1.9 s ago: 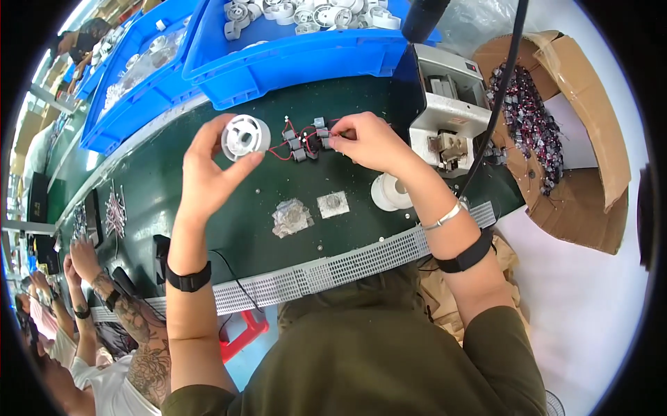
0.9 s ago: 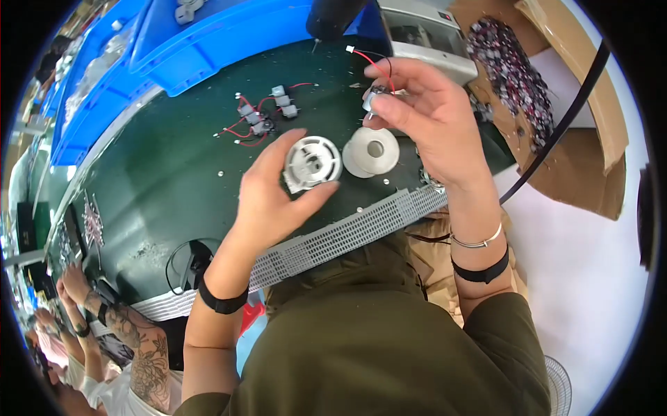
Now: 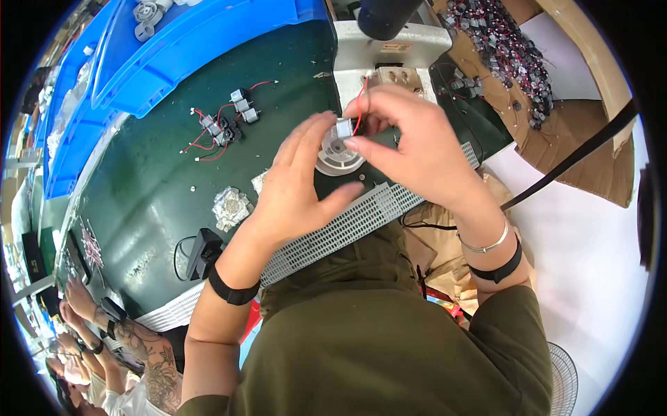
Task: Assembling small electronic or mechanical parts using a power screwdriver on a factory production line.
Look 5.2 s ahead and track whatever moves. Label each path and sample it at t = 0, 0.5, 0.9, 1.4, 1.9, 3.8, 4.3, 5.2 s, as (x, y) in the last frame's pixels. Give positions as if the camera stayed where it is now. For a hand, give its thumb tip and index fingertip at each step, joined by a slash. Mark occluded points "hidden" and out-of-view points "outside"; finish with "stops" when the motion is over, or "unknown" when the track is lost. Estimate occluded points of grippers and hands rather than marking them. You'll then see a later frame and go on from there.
black electric screwdriver: (388, 15) (388, 15) (388, 15) (456, 30) (476, 59) (506, 83) (482, 41) outside
round white plastic housing: (339, 152) (341, 150) (349, 142) (340, 143) (338, 147) (348, 144) (349, 147) hidden
small motor with red wires: (347, 128) (346, 140) (348, 142) (339, 142) (338, 146) (347, 143) (349, 145) hidden
left hand: (354, 187)/(333, 118) (358, 166)/(330, 117) (352, 179)/(354, 138) (342, 171)/(342, 142) (342, 174)/(340, 145) (353, 173)/(347, 146) (359, 174)/(348, 149) (169, 6)/outside
right hand: (353, 143)/(350, 113) (351, 152)/(354, 133) unknown

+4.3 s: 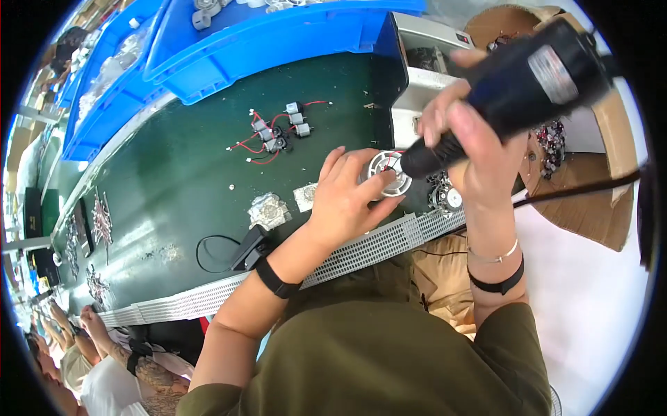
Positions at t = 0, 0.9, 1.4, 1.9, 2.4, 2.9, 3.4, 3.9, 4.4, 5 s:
black electric screwdriver: (511, 94) (454, 11) (454, 11) (454, 11) (454, 11) outside outside outside (543, 91) (539, 107)
round white plastic housing: hidden hidden hidden (251, 79) (385, 174) (383, 171) (381, 169) (396, 171) (381, 170) (378, 173)
small motor with red wires: hidden hidden hidden (355, 133) (436, 155) (390, 169) (386, 170) (383, 170) (381, 170) (378, 173)
left hand: (393, 199)/(388, 176) (246, 2)/outside outside (237, 73)/(245, 60) (385, 194)/(381, 141) (382, 195)/(384, 144) (377, 193)/(390, 140) (396, 196)/(402, 172) (382, 195)/(385, 171) (376, 196)/(382, 172)
right hand: (460, 102)/(462, 46) (310, 140)/(307, 130) (316, 136)/(310, 120) (349, 145)/(350, 107) (418, 167)/(426, 130) (402, 176)/(392, 162) (406, 190)/(390, 172) outside (517, 72)/(521, 48) (507, 83)/(524, 60)

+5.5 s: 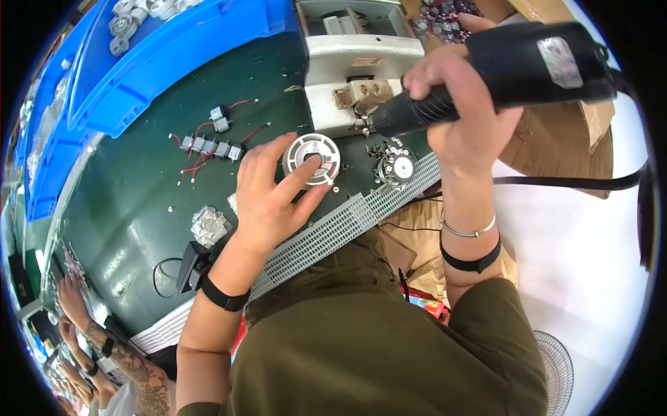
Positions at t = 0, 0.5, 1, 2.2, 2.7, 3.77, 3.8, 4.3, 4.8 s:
black electric screwdriver: (500, 75) (457, 49) (440, 48) outside outside outside outside hidden hidden
round white plastic housing: (312, 160) (319, 158) (320, 159) (89, 216) hidden hidden hidden hidden hidden
round white plastic housing: hidden hidden hidden hidden (175, 22) (311, 158) stops
small motor with red wires: (222, 125) (222, 125) (222, 125) hidden hidden (357, 174) (364, 163) (324, 153) (317, 160)
small motor with red wires: (218, 114) (218, 114) (218, 114) (212, 115) hidden (239, 70) stops
left hand: (320, 186)/(315, 160) (322, 183)/(319, 159) (329, 184)/(324, 160) (88, 205)/(69, 204) (176, 20)/(176, 3) (317, 181)/(289, 135) (321, 181)/(297, 139) (316, 191)/(307, 133) (318, 186)/(317, 126)
right hand: (474, 81)/(488, 29) (366, 16)/outside (327, 38)/outside (223, 120)/(205, 101) (240, 116)/(227, 102) (374, 189)/(339, 153) (372, 176)/(348, 139) (336, 159)/(320, 139) (344, 174)/(312, 162)

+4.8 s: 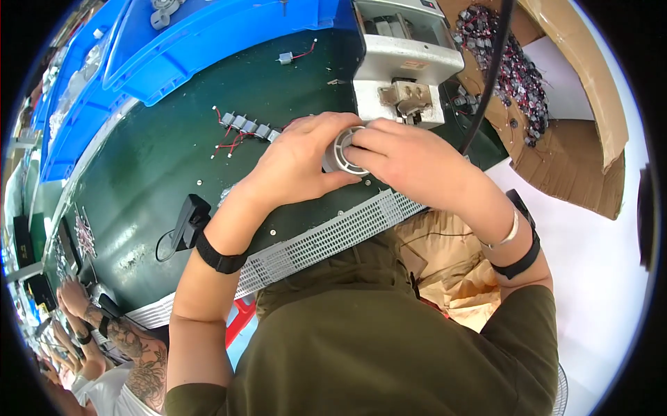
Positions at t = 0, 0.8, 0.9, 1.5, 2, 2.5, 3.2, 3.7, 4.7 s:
black electric screwdriver: hidden (499, 44) (495, 59) (482, 71) (519, 89) (456, 66) (452, 70) (484, 70) outside
left hand: (351, 178)/(357, 121) (351, 177)/(354, 152) (348, 177)/(349, 150) (346, 179)/(350, 152) (350, 176)/(351, 151) (351, 176)/(354, 151) (353, 179)/(353, 154) (359, 180)/(355, 153) (127, 58)/(109, 44)
right hand: (377, 168)/(349, 153) outside (486, 7)/outside (478, 46)/(486, 13) (472, 78)/(480, 61) (441, 36)/outside (373, 44)/outside (423, 27)/(386, 7) (288, 141)/(282, 124)

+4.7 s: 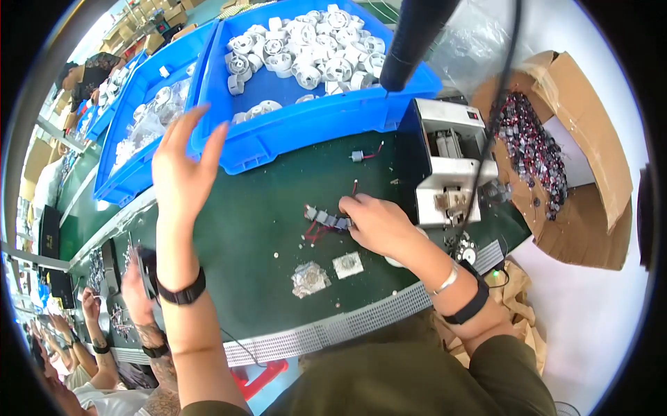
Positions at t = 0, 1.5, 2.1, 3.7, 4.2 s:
black electric screwdriver: (419, 36) (419, 36) (419, 36) (541, 183) (516, 171)
small motor with red wires: (348, 224) (434, 227) (408, 243) stops
left hand: (223, 128)/(203, 105) (412, 268)/(410, 221) (406, 274)/(397, 227) (404, 262)/(409, 244) (407, 261)/(411, 245)
right hand: (354, 227)/(350, 212) (435, 239)/(437, 216) (436, 169)/(466, 111) (525, 203)/(536, 168) (481, 191)/(490, 137)

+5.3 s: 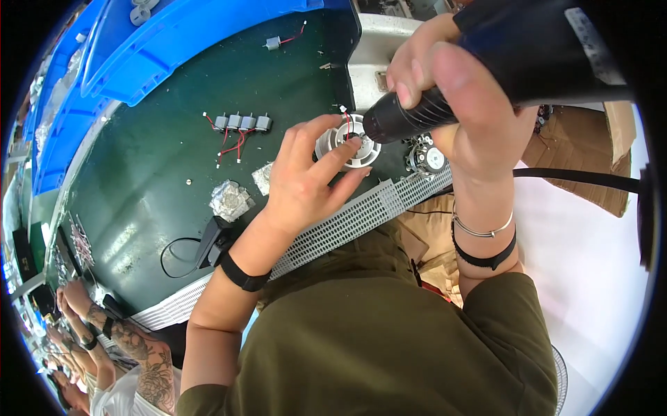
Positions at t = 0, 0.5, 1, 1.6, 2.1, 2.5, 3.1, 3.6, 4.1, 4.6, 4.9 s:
black electric screwdriver: (500, 68) (433, 5) outside outside outside outside outside (482, 43) (482, 55) (524, 66) (537, 84)
round white plastic housing: (352, 142) (144, 134) hidden hidden hidden hidden hidden hidden hidden hidden hidden
round white plastic housing: hidden hidden hidden (182, 17) (297, 107) (347, 143) (348, 143) (345, 138) (344, 140) (345, 139) (350, 137)
small motor with red wires: (352, 140) (144, 134) hidden hidden hidden hidden hidden hidden hidden hidden hidden
small motor with red wires: (264, 124) (264, 124) (260, 128) (250, 107) (349, 105) (362, 127) (348, 142) (345, 138) (344, 140) (345, 139) (350, 137)
left hand: (356, 170)/(354, 144) (159, 143)/(134, 129) (127, 26)/(114, 13) (174, 34)/(166, 31) (309, 141)/(297, 72) (359, 169)/(349, 113) (350, 174)/(351, 129) (344, 164)/(348, 140) (346, 166)/(346, 140) (350, 165)/(348, 140) (351, 164)/(351, 141)
right hand: (404, 40)/outside outside (270, 142)/(269, 122) (250, 121)/(231, 104) (347, 137)/(353, 89) (371, 142)/(362, 114) unknown

